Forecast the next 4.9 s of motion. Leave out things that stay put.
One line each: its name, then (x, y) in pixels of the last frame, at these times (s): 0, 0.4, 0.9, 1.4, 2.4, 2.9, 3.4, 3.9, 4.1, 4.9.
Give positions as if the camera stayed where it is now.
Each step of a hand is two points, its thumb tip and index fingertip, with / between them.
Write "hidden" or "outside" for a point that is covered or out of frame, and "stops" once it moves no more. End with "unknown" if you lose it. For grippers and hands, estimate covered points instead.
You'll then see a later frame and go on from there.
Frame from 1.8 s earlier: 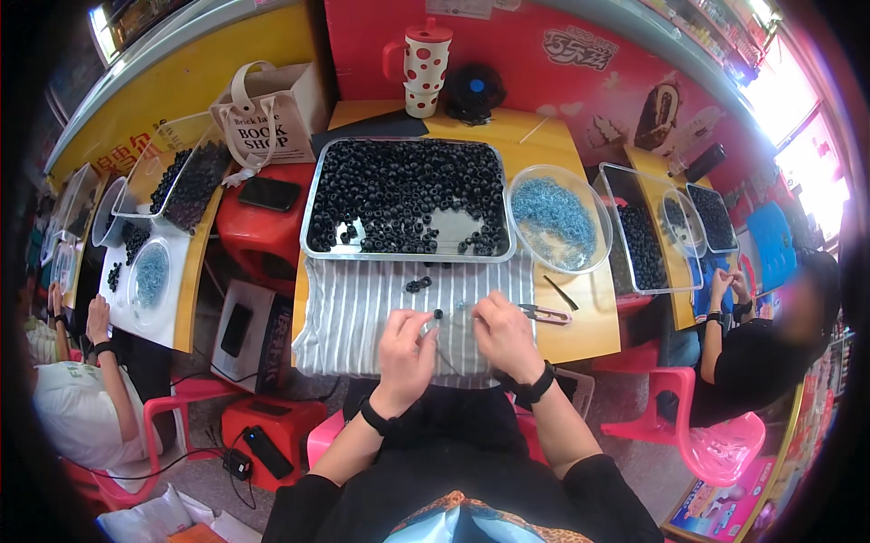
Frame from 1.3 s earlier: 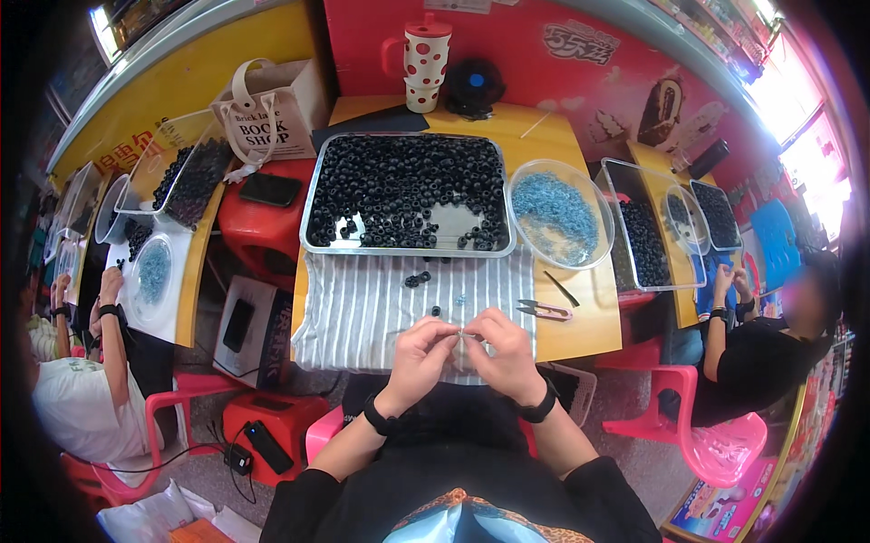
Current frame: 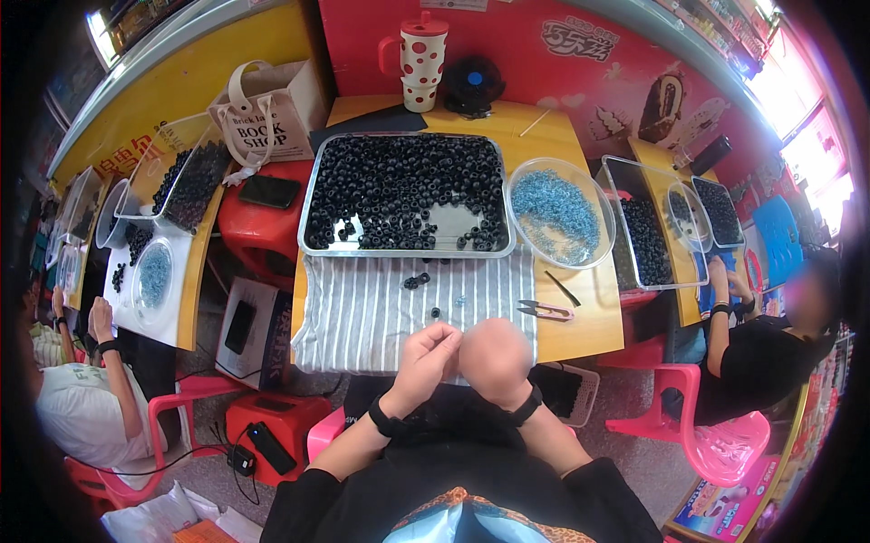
small black bead piece on clear thread: (435, 312) (435, 312) (435, 312) hidden hidden hidden hidden (433, 369) (404, 353) (405, 362)
left hand: (458, 339)/(461, 342) (459, 340)/(463, 334) (462, 345)/(459, 344) (456, 320)/(455, 317) (446, 355)/(444, 348) (450, 410)/(458, 400) (452, 410)/(462, 404) (426, 365)/(434, 361) (400, 353)/(407, 349) (398, 364)/(409, 360)
right hand: (474, 339)/(476, 337) (475, 341)/(475, 341) (473, 353)/(472, 353) (487, 334)/(490, 333) (468, 358)/(470, 356) (463, 412)/(466, 412) (461, 408)/(468, 408) (464, 365)/(469, 358) (469, 327)/(472, 311) (387, 259)/(396, 239)

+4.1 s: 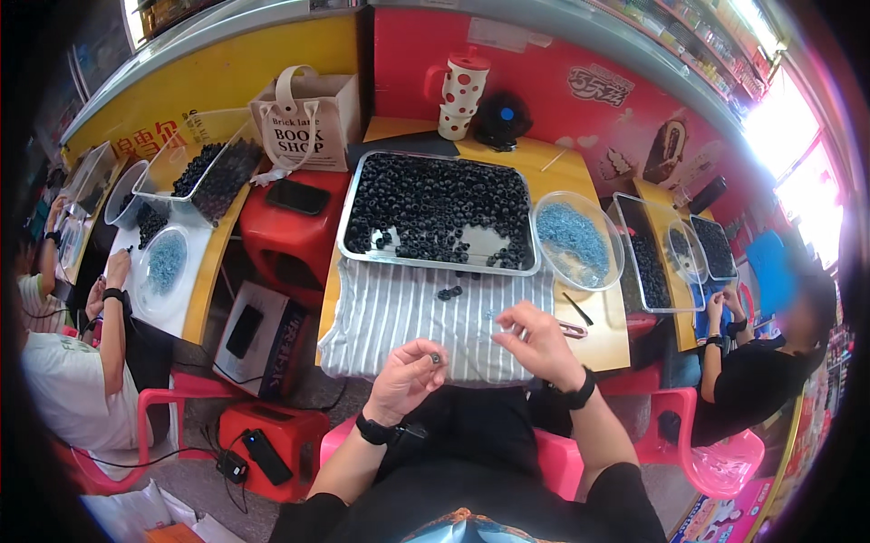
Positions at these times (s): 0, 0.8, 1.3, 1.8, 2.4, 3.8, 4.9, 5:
right hand: (496, 338)/(500, 323) (419, 271)/(427, 254) (425, 255)/(442, 258) (433, 303)/(454, 298) (467, 243)/(472, 232) (479, 256)/(493, 265) (434, 295)/(461, 289) (418, 312)/(440, 303)

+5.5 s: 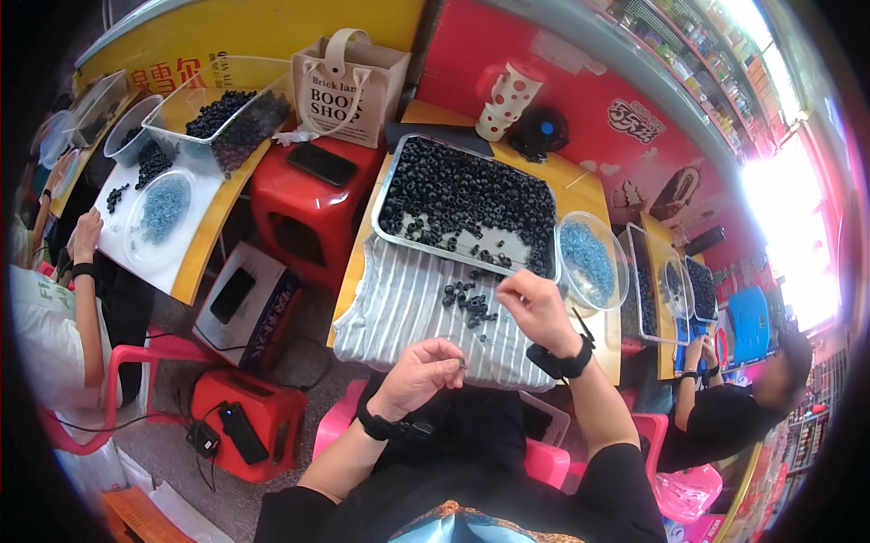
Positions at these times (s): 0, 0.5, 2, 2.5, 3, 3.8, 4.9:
small black bead piece on clear thread: (462, 362) (456, 360) (496, 375) (498, 394) (485, 375) (466, 347) (466, 359)
left hand: (454, 363)/(460, 359) (446, 360)/(456, 351) (490, 375)/(500, 365) (489, 391)/(497, 354) (480, 376)/(487, 353) (462, 351)/(464, 339) (459, 361)/(469, 347)
right hand: (501, 299)/(503, 295) (485, 343)/(491, 337) (501, 384)/(504, 379) (502, 401)/(500, 388) (612, 341)/(614, 331) (490, 349)/(493, 345) (485, 337)/(487, 333)

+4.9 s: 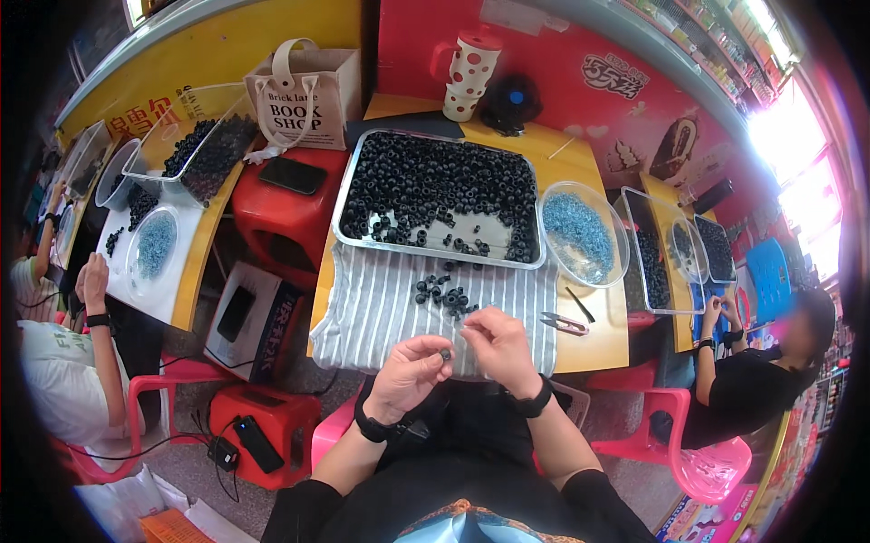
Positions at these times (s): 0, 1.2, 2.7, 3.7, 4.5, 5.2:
small black bead piece on clear thread: (446, 356) (449, 362) hidden (460, 356) stops
left hand: (438, 359)/(448, 343) (441, 366)/(449, 352) (454, 358)/(465, 335) (450, 354)/(457, 343) (458, 354)/(466, 338) (455, 351)/(465, 343)
right hand: (467, 330)/(469, 326) (455, 372)/(458, 368) (661, 276)/(668, 263) (454, 357)/(459, 350) (466, 357)/(465, 346) (468, 355)/(470, 354)

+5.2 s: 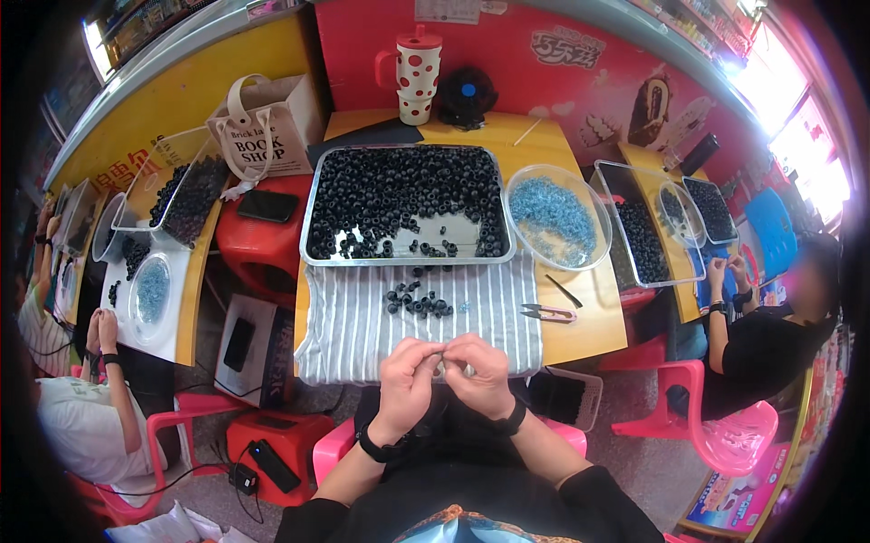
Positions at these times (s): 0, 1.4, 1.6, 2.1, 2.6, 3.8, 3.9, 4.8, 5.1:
small black bead piece on clear thread: (442, 356) (444, 329) (453, 331) (477, 335) hidden hidden hidden hidden (421, 338)
left hand: (434, 356)/(443, 347) (428, 337)/(427, 324) (453, 334)/(452, 320) (473, 333)/(478, 326) (475, 332)/(478, 333) (469, 325)/(474, 329) (471, 327)/(475, 329) (476, 337)/(479, 327) (472, 340)/(483, 327)
right hand: (448, 359)/(449, 357) (486, 314)/(488, 310) (493, 320)/(494, 318) (489, 336)/(489, 335) (494, 335)/(495, 335) (499, 323)/(493, 319) (494, 325)/(490, 321) (494, 330)/(497, 328) (492, 335)/(495, 332)

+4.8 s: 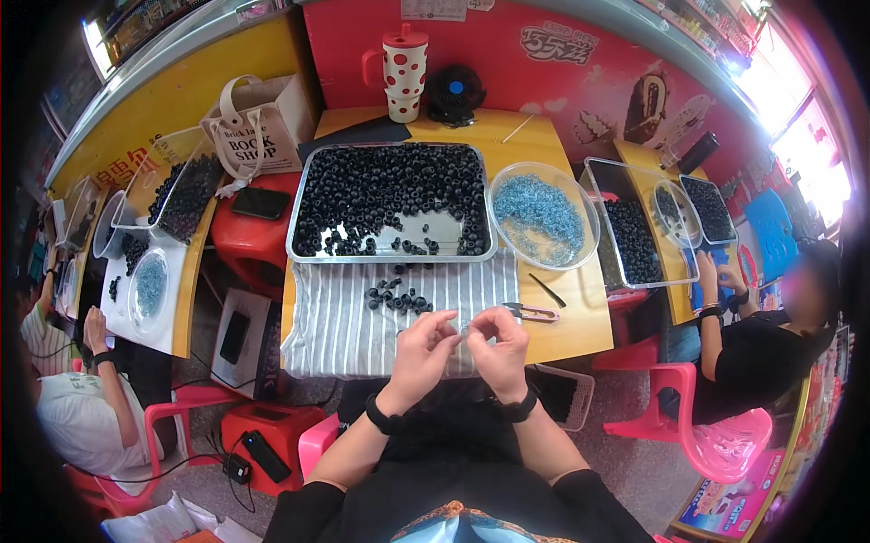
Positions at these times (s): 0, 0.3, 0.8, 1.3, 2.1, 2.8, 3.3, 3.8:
small black bead piece on clear thread: hidden (400, 334) (400, 334) (400, 334) (419, 352) (406, 356) stops
left hand: (454, 335)/(458, 325) (450, 338)/(460, 326) (448, 329)/(448, 322) (389, 339)/(390, 325) (412, 354)/(422, 339) (401, 358)/(413, 346) stops
right hand: (473, 329)/(475, 326) (470, 334)/(473, 330) (473, 342)/(473, 341) (476, 338)/(476, 333) (436, 360)/(438, 356) (438, 335)/(436, 331) (451, 344)/(459, 339) (452, 345)/(452, 338)

